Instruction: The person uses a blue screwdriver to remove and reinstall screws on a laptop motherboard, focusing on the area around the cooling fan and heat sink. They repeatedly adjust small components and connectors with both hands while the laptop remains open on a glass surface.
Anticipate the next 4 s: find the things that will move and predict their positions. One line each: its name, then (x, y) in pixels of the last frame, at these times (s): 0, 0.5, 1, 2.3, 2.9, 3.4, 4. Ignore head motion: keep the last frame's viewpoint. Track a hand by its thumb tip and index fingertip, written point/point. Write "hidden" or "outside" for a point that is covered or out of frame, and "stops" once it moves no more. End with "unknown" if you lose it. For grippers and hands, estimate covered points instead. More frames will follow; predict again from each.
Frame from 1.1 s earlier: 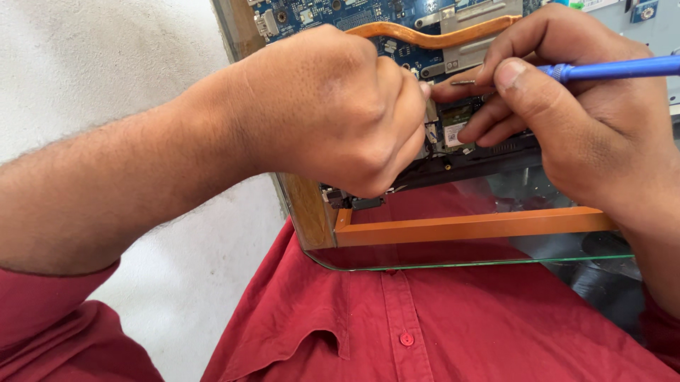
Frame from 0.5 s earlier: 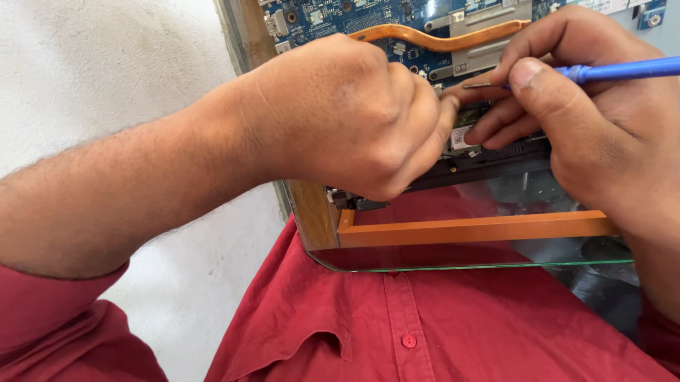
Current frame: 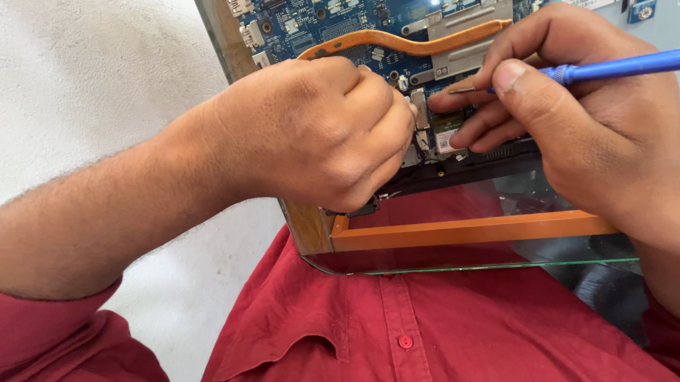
blue screwdriver: (597, 70) (594, 65) (590, 69) (511, 199) (467, 230) (485, 224) (497, 219)
thin black antenna wire with white tag: (459, 158) (459, 158) (459, 158) (459, 158) (449, 176) (450, 181) (451, 168)
left hand: (372, 126)/(382, 101) (376, 107)/(371, 98) (388, 134)/(391, 108) (401, 212)/(408, 187) (389, 212)/(393, 181) (403, 182)/(406, 161) (398, 164)/(403, 152)
right hand: (515, 65)/(494, 71) (515, 61)/(491, 69) (508, 69)/(486, 76) (481, 184)/(489, 174) (458, 181)/(466, 179) (450, 181)/(464, 172) (472, 174)/(472, 158)

